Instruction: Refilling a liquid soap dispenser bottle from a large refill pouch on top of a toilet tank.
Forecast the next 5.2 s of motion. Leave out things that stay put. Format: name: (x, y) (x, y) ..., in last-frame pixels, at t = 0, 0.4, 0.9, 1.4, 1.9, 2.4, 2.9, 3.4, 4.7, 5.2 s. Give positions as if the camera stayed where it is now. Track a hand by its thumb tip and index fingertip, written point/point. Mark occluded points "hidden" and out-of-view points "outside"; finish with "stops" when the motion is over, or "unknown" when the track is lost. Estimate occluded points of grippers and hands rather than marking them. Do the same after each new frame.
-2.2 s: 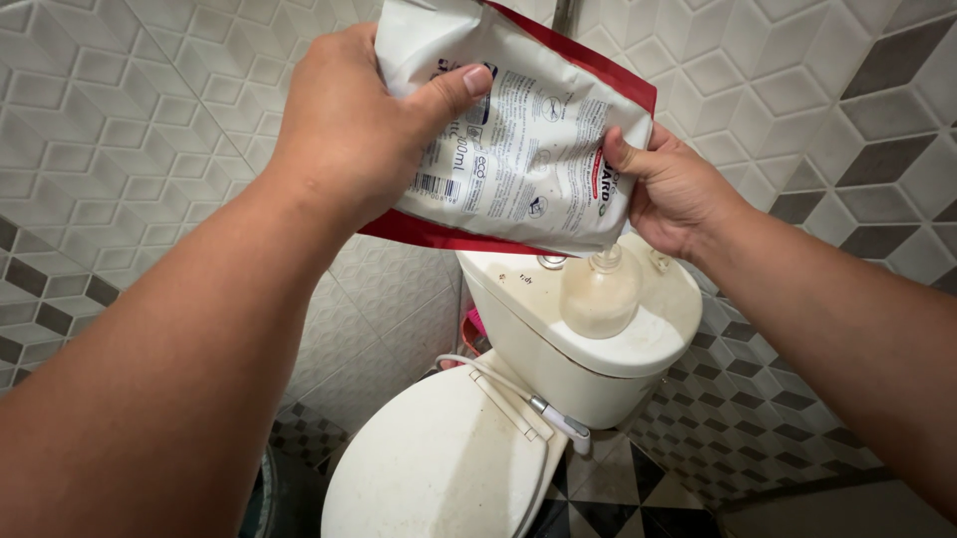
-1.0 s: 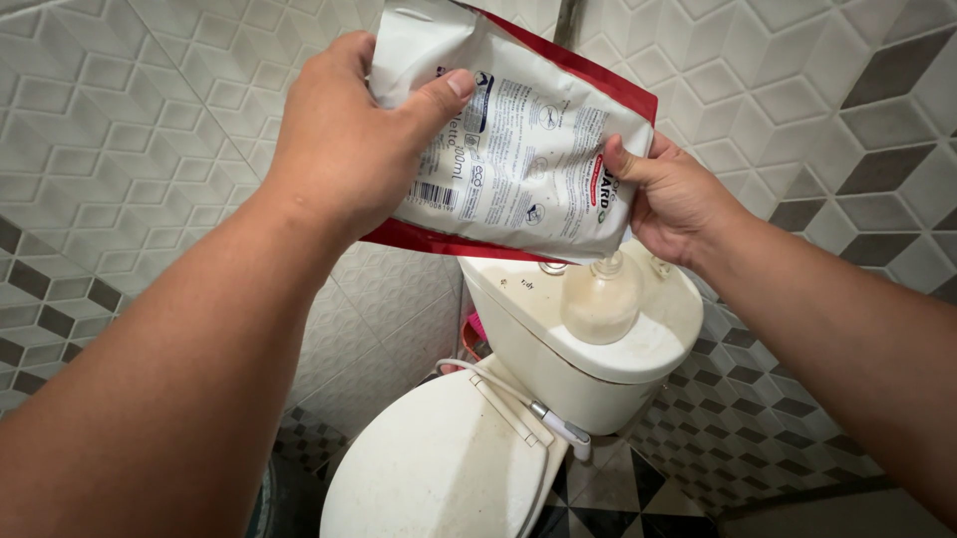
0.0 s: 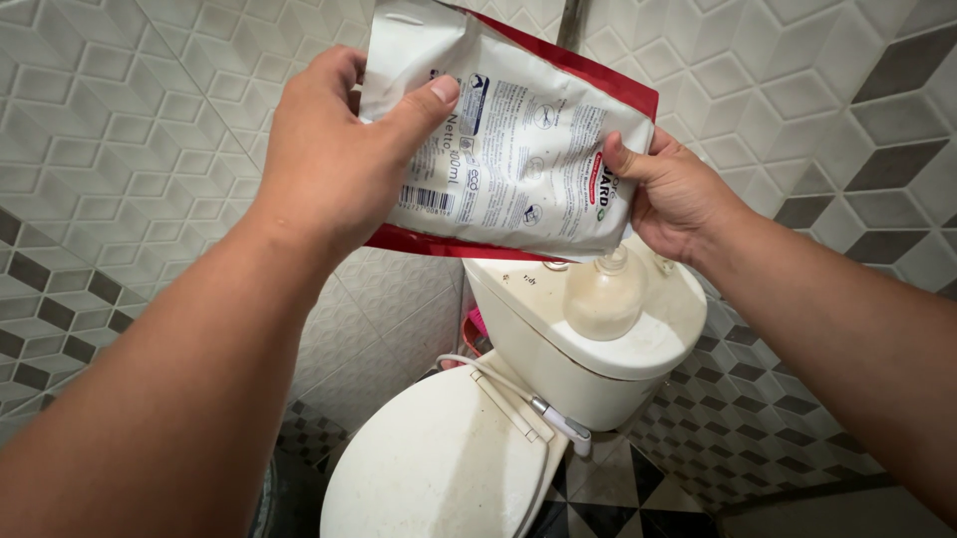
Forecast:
white and red soap refill pouch: (505, 139) (519, 119) (563, 71) (596, 40) (612, 35) (614, 27) (607, 23) (603, 22) (608, 4) (595, 5)
left hand: (446, 88)/(405, 76) (432, 92)/(388, 81) (558, 173)/(529, 170) (607, 80)/(585, 108) (608, 71)/(587, 93) (604, 61)/(587, 88) (596, 62)/(576, 74) (591, 52)/(574, 62) (623, 56)/(598, 60) (598, 78)/(561, 70)
right hand: (607, 132)/(593, 117) (626, 118)/(610, 106) (677, 79)/(655, 64) (703, 51)/(683, 41) (717, 48)/(695, 40) (725, 44)/(699, 37) (720, 41)/(698, 30) (692, 82)/(689, 36) (680, 84)/(681, 39) (672, 79)/(673, 35)

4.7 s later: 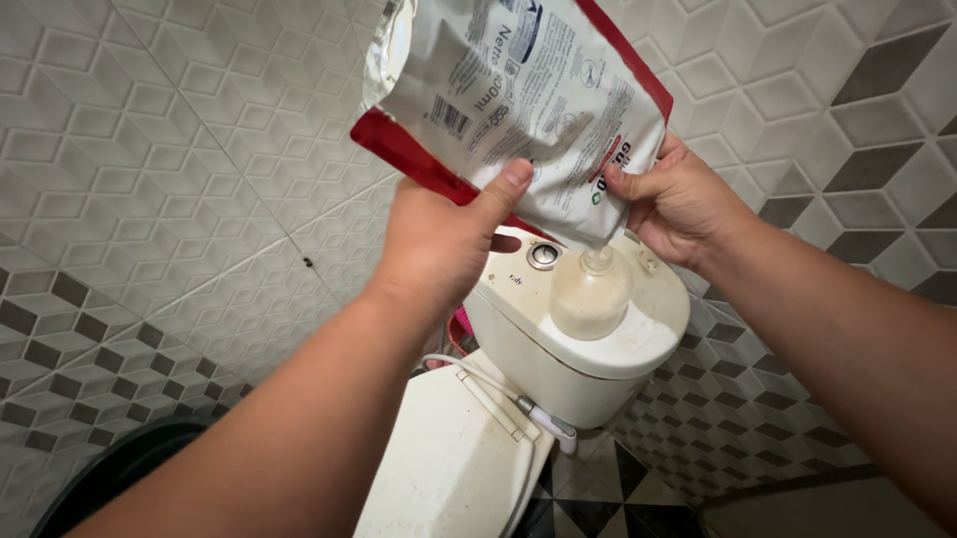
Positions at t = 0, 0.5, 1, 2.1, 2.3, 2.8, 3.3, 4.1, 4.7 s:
white and red soap refill pouch: (516, 102) (504, 101) (495, 103) (487, 109) (487, 108) (488, 109) (487, 114) (494, 116) (486, 111)
left hand: (528, 165)/(510, 159) (511, 180)/(476, 167) (527, 194)/(498, 193) (530, 208)/(514, 209) (532, 209)/(508, 204) (530, 205)/(509, 198) (526, 208)/(507, 201) (529, 207)/(513, 194) (518, 204)/(505, 194)
right hand: (603, 170)/(600, 125) (595, 166)/(591, 122) (588, 166)/(583, 125) (580, 165)/(574, 130) (580, 166)/(573, 131) (585, 167)/(578, 134) (599, 187)/(584, 179) (595, 190)/(583, 187) (584, 189)/(577, 188)

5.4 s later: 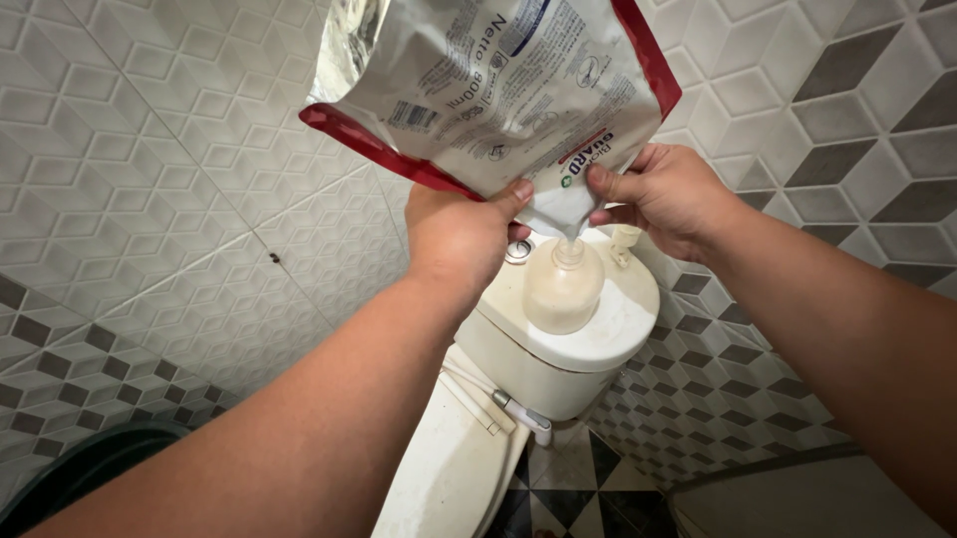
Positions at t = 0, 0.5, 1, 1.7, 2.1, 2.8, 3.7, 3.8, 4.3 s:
white and red soap refill pouch: (493, 84) (491, 79) (482, 78) (479, 82) (477, 83) (467, 81) (466, 73) (462, 68) (459, 54)
left hand: (529, 183)/(510, 173) (525, 175)/(503, 164) (518, 173)/(495, 164) (515, 175)/(488, 165) (515, 177)/(489, 166) (507, 176)/(489, 166) (507, 175)/(489, 165) stops
right hand: (591, 171)/(582, 173) (591, 164)/(580, 163) (584, 160)/(573, 160) (581, 164)/(571, 163) (580, 165)/(570, 163) (574, 162)/(563, 162) (571, 178)/(565, 168) (567, 181)/(560, 167) (564, 178)/(559, 160)

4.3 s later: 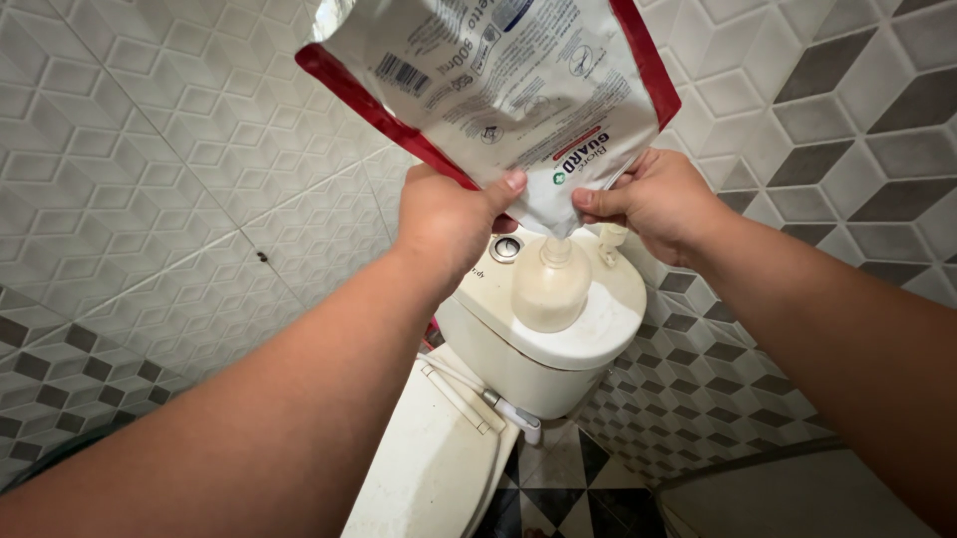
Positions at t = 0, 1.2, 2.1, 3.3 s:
left hand: (521, 178)/(507, 177) (536, 176)/(515, 181) (535, 177)/(518, 180) (548, 197)/(529, 192)

